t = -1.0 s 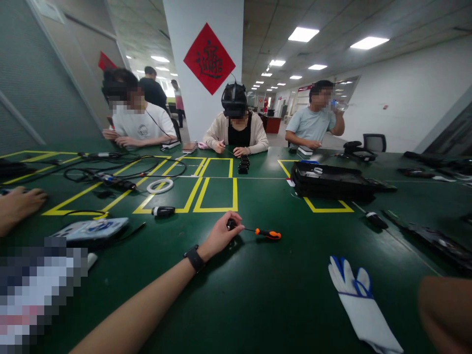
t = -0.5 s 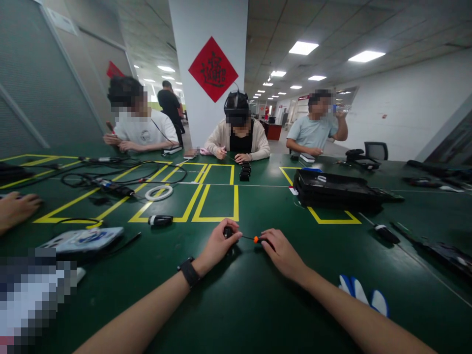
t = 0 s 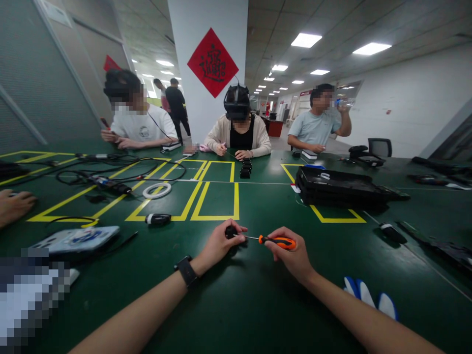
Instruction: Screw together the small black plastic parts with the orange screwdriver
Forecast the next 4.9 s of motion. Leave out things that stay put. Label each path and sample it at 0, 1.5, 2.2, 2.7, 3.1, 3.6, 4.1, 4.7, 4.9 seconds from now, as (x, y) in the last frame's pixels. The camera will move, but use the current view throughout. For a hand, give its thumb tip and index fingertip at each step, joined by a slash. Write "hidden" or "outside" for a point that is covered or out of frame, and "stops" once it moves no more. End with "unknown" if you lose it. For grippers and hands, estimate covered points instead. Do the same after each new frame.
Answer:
orange and black screwdriver: (271, 241) (269, 262) (270, 262) (268, 259) stops
left hand: (245, 237)/(240, 233) (248, 248)/(245, 235) (247, 247)/(244, 234) stops
right hand: (268, 244)/(269, 241) (261, 264)/(255, 257) (264, 264)/(257, 257) (266, 261)/(262, 254) (267, 262)/(263, 255) (266, 263)/(259, 257) stops

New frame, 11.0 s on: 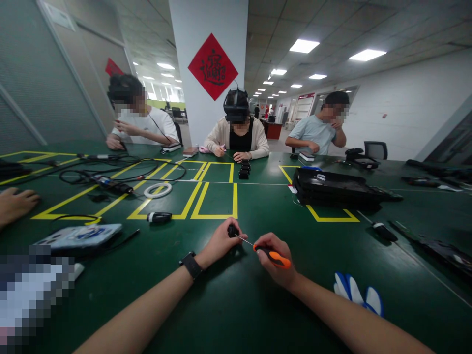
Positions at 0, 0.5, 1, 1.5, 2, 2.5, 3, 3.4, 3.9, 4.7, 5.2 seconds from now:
left hand: (247, 236)/(240, 230) (246, 236)/(239, 228) (247, 237)/(242, 229) (248, 237)/(243, 232) (248, 239)/(243, 232) (245, 239)/(244, 233) (240, 238)/(243, 232) (239, 238)/(242, 232) (238, 241)/(243, 233) stops

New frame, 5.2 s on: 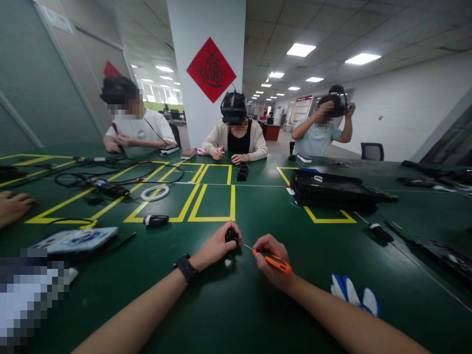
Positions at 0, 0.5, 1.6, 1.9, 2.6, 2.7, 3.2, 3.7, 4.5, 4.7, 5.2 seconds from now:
orange and black screwdriver: (265, 256) (267, 256) (266, 254) (266, 255) (266, 252) (266, 251) (260, 249) (263, 249) (255, 236) stops
small black plastic part: (232, 236) (231, 236) (231, 235) (231, 235) (231, 235) (230, 235) (227, 230) (227, 233) (221, 227) (222, 227) (225, 228)
left hand: (235, 246)/(239, 235) (235, 246)/(239, 235) (236, 244)/(239, 235) (236, 246)/(239, 235) (236, 245)/(239, 235) (236, 245)/(239, 235) (232, 239)/(234, 229) (229, 232)/(234, 228) (230, 223)/(228, 224) (231, 224)/(230, 223) (235, 227)/(235, 226)
right hand: (257, 255)/(257, 251) (259, 254)/(258, 252) (259, 251)/(254, 247) (258, 257)/(257, 251) (259, 252)/(253, 248) (260, 250)/(256, 245) (255, 252)/(251, 246) (262, 250)/(253, 248) (256, 240)/(256, 236) (254, 243)/(252, 238) (257, 241)/(253, 239)

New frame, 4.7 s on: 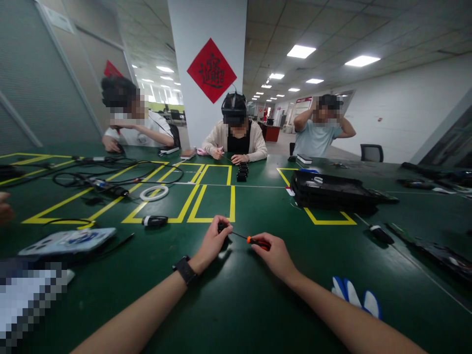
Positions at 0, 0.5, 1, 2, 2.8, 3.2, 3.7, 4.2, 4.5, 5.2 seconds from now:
left hand: (231, 226)/(230, 224) (235, 229)/(235, 228) (236, 230)/(237, 223) (238, 235)/(236, 229) (237, 235)/(236, 229) (237, 233)/(236, 229) (234, 228)/(236, 231) stops
right hand: (254, 245)/(252, 240) (257, 243)/(253, 241) (259, 240)/(254, 240) stops

